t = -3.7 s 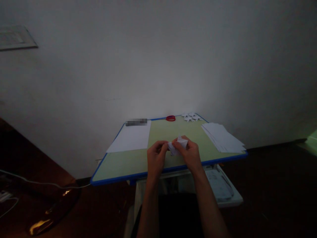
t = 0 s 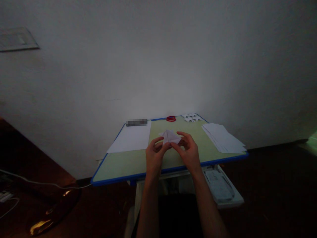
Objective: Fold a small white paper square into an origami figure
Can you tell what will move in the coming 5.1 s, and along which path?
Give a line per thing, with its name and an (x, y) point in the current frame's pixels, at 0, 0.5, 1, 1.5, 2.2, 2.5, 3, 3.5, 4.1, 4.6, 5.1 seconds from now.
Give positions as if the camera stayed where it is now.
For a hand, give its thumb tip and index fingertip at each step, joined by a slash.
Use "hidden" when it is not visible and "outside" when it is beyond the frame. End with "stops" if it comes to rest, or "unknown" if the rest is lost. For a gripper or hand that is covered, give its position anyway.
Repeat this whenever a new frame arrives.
right hand: (172, 143)/(177, 133) (175, 140)/(178, 140) (175, 141)/(177, 139) (172, 143)/(168, 139) (174, 142)/(173, 138) (174, 141)/(175, 139) (175, 142)/(172, 141) (175, 141)/(175, 142) (172, 143)/(168, 136) (170, 144)/(172, 135) (174, 139)/(172, 139)

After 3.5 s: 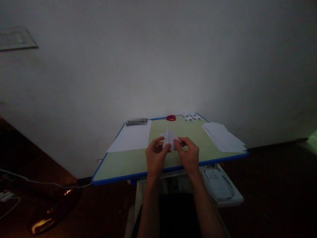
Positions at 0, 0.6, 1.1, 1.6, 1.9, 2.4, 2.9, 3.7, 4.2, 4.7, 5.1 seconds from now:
white folded origami paper: (169, 139) (165, 138) (167, 138) (165, 139) (164, 140) (165, 140) (166, 141) (165, 146) stops
left hand: (171, 144)/(166, 139) (167, 142)/(161, 138) (170, 143)/(159, 134) (168, 143)/(158, 135) (167, 141)/(157, 139) (162, 140)/(156, 136) (162, 140)/(161, 140) (162, 143)/(162, 144) (162, 144)/(162, 148) (161, 143)/(161, 147) (160, 143)/(163, 148)
right hand: (176, 140)/(175, 141) (172, 143)/(169, 136) (170, 144)/(172, 135) (175, 138)/(173, 139) (172, 140)/(174, 136) (171, 140)/(171, 139) (171, 141)/(170, 137) (172, 147)/(166, 141) stops

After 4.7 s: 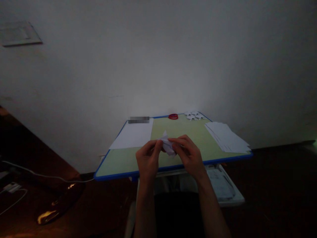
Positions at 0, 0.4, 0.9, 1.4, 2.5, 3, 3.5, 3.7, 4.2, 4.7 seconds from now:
white folded origami paper: (167, 144) (168, 145) (165, 145) (167, 140) (167, 137) (168, 138) (171, 140) stops
left hand: (163, 141)/(164, 145) (162, 141)/(165, 146) (156, 140)/(157, 144) (170, 143)/(166, 140) (172, 143)/(170, 143) (174, 144)/(172, 144) (177, 147)/(175, 147) stops
right hand: (174, 146)/(168, 140) (175, 145)/(169, 140) (169, 149)/(170, 142) (173, 143)/(174, 139) (175, 142)/(174, 140) (174, 142)/(174, 142) (177, 144)/(178, 146) (176, 144)/(176, 145) (178, 142)/(179, 145) (176, 142)/(177, 143)

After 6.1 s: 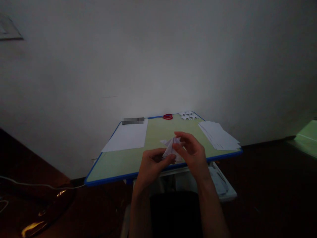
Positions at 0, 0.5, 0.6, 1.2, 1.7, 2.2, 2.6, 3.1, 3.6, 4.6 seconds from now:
white folded origami paper: (172, 148) (174, 153) (175, 153) (175, 154) (172, 145) (165, 140) (168, 137) (169, 137) (170, 141) (169, 155)
left hand: (177, 157)/(175, 157) (178, 162)/(178, 160) (178, 162)/(178, 161) (180, 163)/(180, 162) (176, 154)/(176, 153) (170, 148)/(171, 148) (167, 144)/(168, 147) (168, 145)/(169, 148) (169, 146)/(168, 147) (168, 151)/(166, 151)
right hand: (174, 144)/(177, 135) (178, 145)/(179, 148) (178, 145)/(180, 148) (180, 144)/(182, 150) (178, 142)/(181, 135) (173, 145)/(174, 148) (175, 143)/(175, 145) (173, 144)/(175, 147) (171, 142)/(172, 142) (171, 151)/(173, 153)

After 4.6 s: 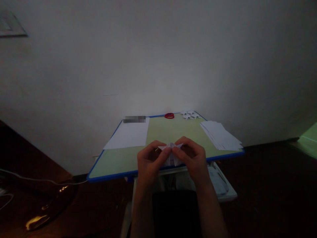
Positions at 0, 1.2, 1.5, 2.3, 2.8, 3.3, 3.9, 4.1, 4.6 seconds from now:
white folded origami paper: (171, 153) (173, 160) (172, 162) (173, 164) (172, 163) (170, 162) (167, 159) (163, 158) (169, 136)
left hand: (170, 149)/(168, 149) (171, 155)/(171, 157) (170, 155)/(170, 157) (171, 156)/(170, 158) (170, 153)/(169, 156) (168, 152)/(166, 155) (164, 148)/(163, 152) (159, 146)/(159, 149) (163, 144)/(163, 144)
right hand: (173, 149)/(175, 151) (174, 154)/(176, 156) (175, 154)/(176, 158) (176, 155)/(177, 160) (174, 152)/(175, 158) (172, 152)/(171, 155) (170, 155)/(174, 131) (167, 165)/(168, 156) (170, 145)/(175, 147)

